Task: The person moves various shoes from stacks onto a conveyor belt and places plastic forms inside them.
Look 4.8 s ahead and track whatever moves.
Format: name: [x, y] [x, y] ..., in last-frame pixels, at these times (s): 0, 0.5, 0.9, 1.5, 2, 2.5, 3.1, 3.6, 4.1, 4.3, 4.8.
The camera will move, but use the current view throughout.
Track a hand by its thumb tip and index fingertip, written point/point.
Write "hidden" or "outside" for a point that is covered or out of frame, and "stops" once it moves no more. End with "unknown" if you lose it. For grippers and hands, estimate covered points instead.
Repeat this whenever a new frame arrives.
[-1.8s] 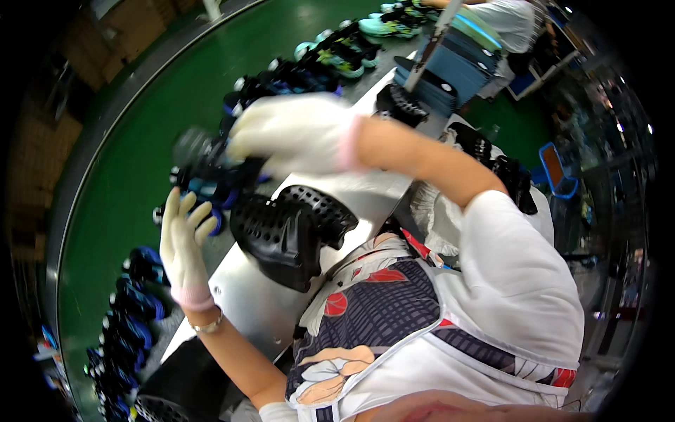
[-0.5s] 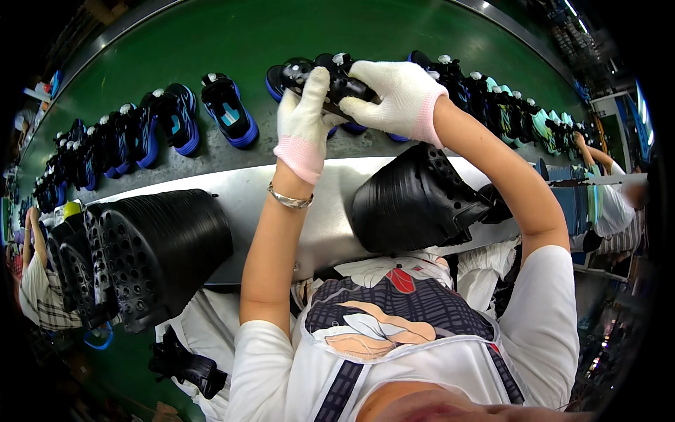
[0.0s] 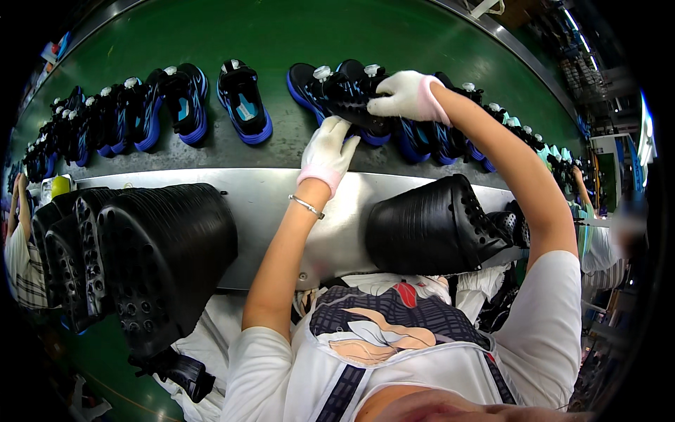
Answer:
black and blue sneaker: [314, 93] [317, 96] [311, 97] [305, 92] [277, 86] [235, 94] stops
black and blue sneaker: [364, 90] [364, 90] [364, 90] [364, 90] [364, 90] [359, 108] [326, 89] [399, 127] [354, 111] [335, 105] [299, 95]
black perforated plastic shoe form: [350, 105] [345, 103] [327, 97] hidden hidden hidden hidden hidden hidden hidden hidden
black perforated plastic shoe form: hidden hidden hidden hidden hidden [507, 227] [502, 227] [527, 179] [382, 120] [353, 114] [337, 110]
left hand: [356, 140]/[350, 122] [359, 136]/[352, 130] [356, 136]/[348, 129] [355, 130]/[343, 130] [330, 116]/[320, 100] [367, 131]/[359, 119] [333, 116]/[322, 105] [417, 87]/[398, 77] [372, 91]/[355, 69] [313, 91]/[329, 82] [340, 144]/[334, 127]
right hand: [371, 107]/[387, 104] [358, 101]/[383, 105] [331, 108]/[339, 103] [313, 102]/[322, 101] [511, 145]/[507, 135] [517, 237]/[521, 230] [497, 236]/[506, 228] [520, 207]/[522, 177] [421, 170]/[401, 112] [385, 144]/[385, 119] [366, 125]/[378, 110]

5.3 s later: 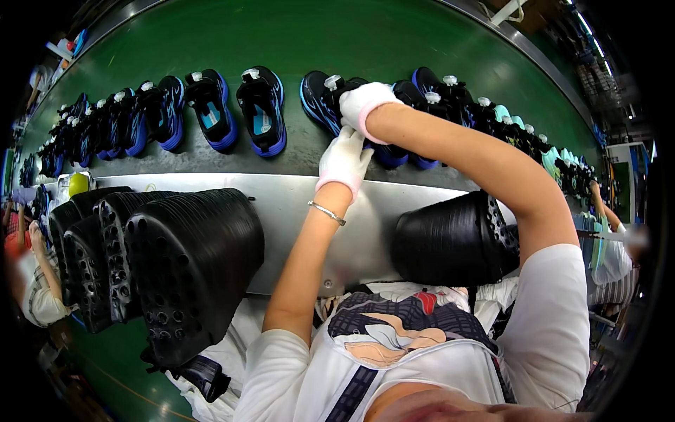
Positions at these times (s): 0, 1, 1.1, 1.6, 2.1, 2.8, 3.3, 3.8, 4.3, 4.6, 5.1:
black and blue sneaker: [325, 102] [325, 95] [324, 88] [315, 91] [299, 97] [260, 112] stops
black and blue sneaker: [386, 148] hidden hidden hidden hidden [337, 109] [343, 99] [341, 95] [316, 101] stops
black perforated plastic shoe form: hidden hidden hidden hidden hidden hidden hidden hidden [517, 163] [396, 152] [370, 136]
left hand: [369, 149]/[362, 134] [363, 140]/[363, 134] [365, 134]/[365, 127] [358, 138]/[354, 126] [326, 138]/[325, 133] [353, 144]/[339, 136] [383, 137]/[370, 125] [374, 137]/[361, 125] [422, 123]/[388, 93] [385, 128]/[406, 113] [357, 124]/[369, 108]
right hand: [354, 116]/[357, 112] [347, 87]/[353, 85] [345, 82]/[354, 80] [331, 90]/[338, 82] [401, 109]/[409, 100] [555, 228]/[554, 222] [523, 204]/[523, 189] [539, 208]/[542, 194] [523, 187]/[533, 157] [432, 193]/[429, 158] [395, 162]/[414, 143]

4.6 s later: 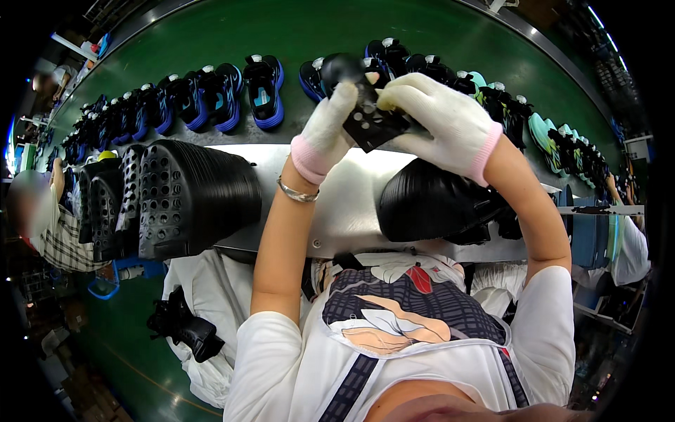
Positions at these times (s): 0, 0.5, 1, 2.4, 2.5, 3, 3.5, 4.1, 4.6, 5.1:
black and blue sneaker: [315, 79] [315, 79] [311, 87] [313, 79] [314, 80] [305, 78] [302, 83] [292, 84] [276, 92] [235, 91]
black and blue sneaker: [365, 86] [365, 86] [365, 86] [365, 86] [365, 86] [365, 86] [365, 86] [365, 86] [365, 86] [327, 83]
black perforated plastic shoe form: [361, 103] [347, 99] [348, 98] hidden hidden hidden hidden hidden hidden hidden
left hand: [344, 81]/[376, 77] [331, 86]/[347, 77] [352, 119]/[343, 105] [358, 114]/[352, 113] [355, 115]/[350, 114] [347, 110]/[346, 109] [331, 112]/[329, 110] [296, 89]/[277, 89] [269, 90]/[258, 96] [345, 96]/[338, 77]
right hand: [398, 138]/[388, 104] [369, 119]/[391, 105] [361, 95]/[382, 89] [328, 85]/[337, 78] [331, 79]/[337, 74] [326, 76]/[332, 74] [332, 65]/[338, 60] [561, 193]/[560, 187] [550, 204]/[549, 201] [563, 216]/[562, 215]

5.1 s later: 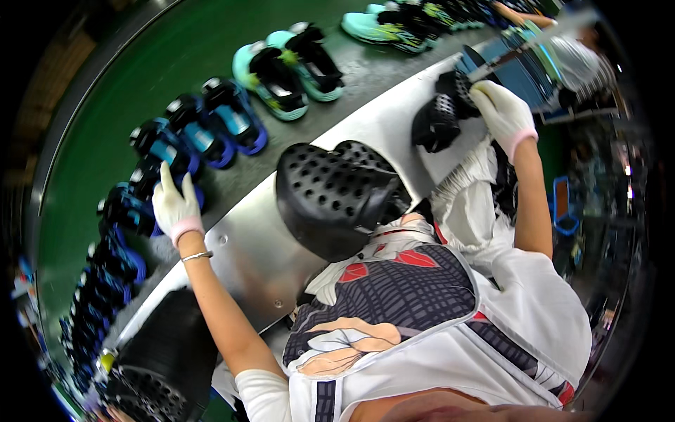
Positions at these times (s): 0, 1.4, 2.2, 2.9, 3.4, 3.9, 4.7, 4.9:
black and blue sneaker: [160, 185] [168, 415] [168, 415] [137, 239] [141, 238] [147, 223] [144, 204] [144, 207]
black perforated plastic shoe form: [460, 91] hidden [160, 184] [191, 180] [163, 205] hidden hidden hidden
left hand: [184, 175]/[166, 165] [150, 198]/[177, 161] [109, 212]/[121, 207] [198, 201]/[184, 192] [201, 198]/[190, 194] [205, 193]/[200, 194] [211, 172]/[208, 167] [208, 176]/[206, 171]

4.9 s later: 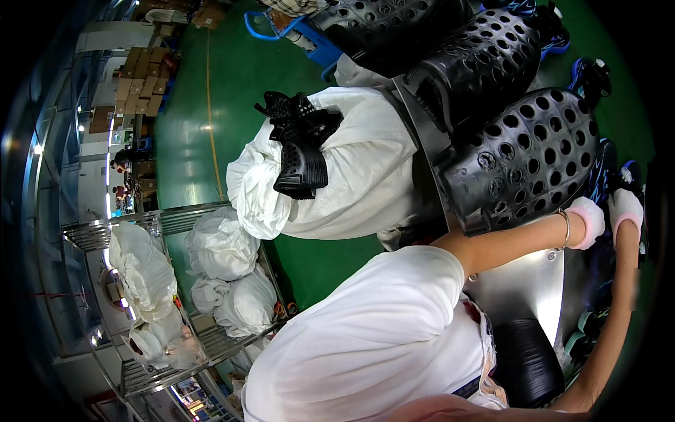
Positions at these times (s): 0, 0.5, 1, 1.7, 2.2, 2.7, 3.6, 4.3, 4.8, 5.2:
black and blue sneaker: [602, 171] [602, 166] [609, 132] [595, 115] stops
black and blue sneaker: [642, 238] [642, 238] [642, 238] [635, 245] [612, 285] [613, 270] [612, 229] [613, 223] [607, 210] [607, 210]
black and blue sneaker: hidden hidden [605, 256] [599, 271] [604, 236] stops
black perforated plastic shoe form: hidden hidden hidden hidden outside outside hidden hidden [593, 392] [627, 293]
left hand: [583, 240]/[585, 234] [582, 236]/[585, 231] [594, 174]/[595, 159] [600, 244]/[599, 229] [588, 264]/[586, 246] [588, 252]/[599, 238] [591, 268]/[596, 253] [587, 280]/[590, 268] unknown
right hand: [613, 194]/[618, 200] [613, 190]/[619, 194] [621, 270]/[623, 278] [589, 309]/[597, 303] outside outside outside outside unknown

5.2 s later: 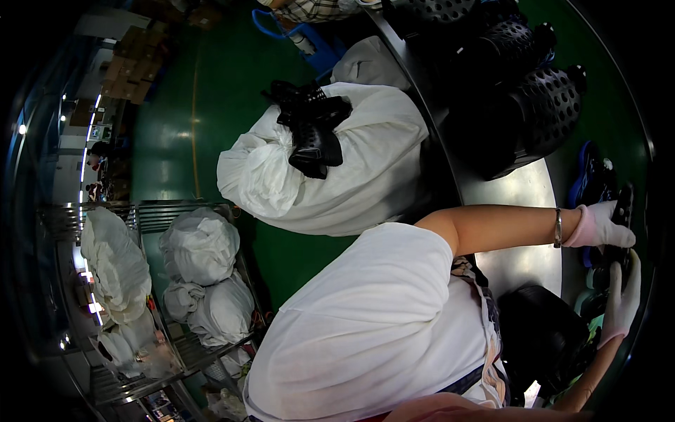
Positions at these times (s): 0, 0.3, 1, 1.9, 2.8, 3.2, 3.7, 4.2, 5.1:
black and blue sneaker: [591, 171] [591, 171] [585, 159] [564, 137] [582, 143] [577, 140] [589, 113] [593, 141] [593, 141]
black perforated plastic shoe form: [622, 224] [611, 210] [595, 199] hidden hidden hidden hidden hidden hidden
left hand: [629, 243]/[625, 235] [619, 228]/[617, 223] [572, 209]/[579, 194] [564, 197]/[559, 193] [566, 201]/[568, 194] [567, 187]/[568, 180] [577, 130]/[578, 119] [581, 205]/[593, 182] [580, 227]/[596, 219]
right hand: [621, 266]/[630, 251] [611, 252]/[614, 240] [598, 215]/[596, 234] [576, 168]/[578, 169] [585, 161]/[590, 165] [592, 162]/[593, 157] [625, 307]/[627, 299] [571, 415]/[575, 411] [502, 402]/[503, 410]

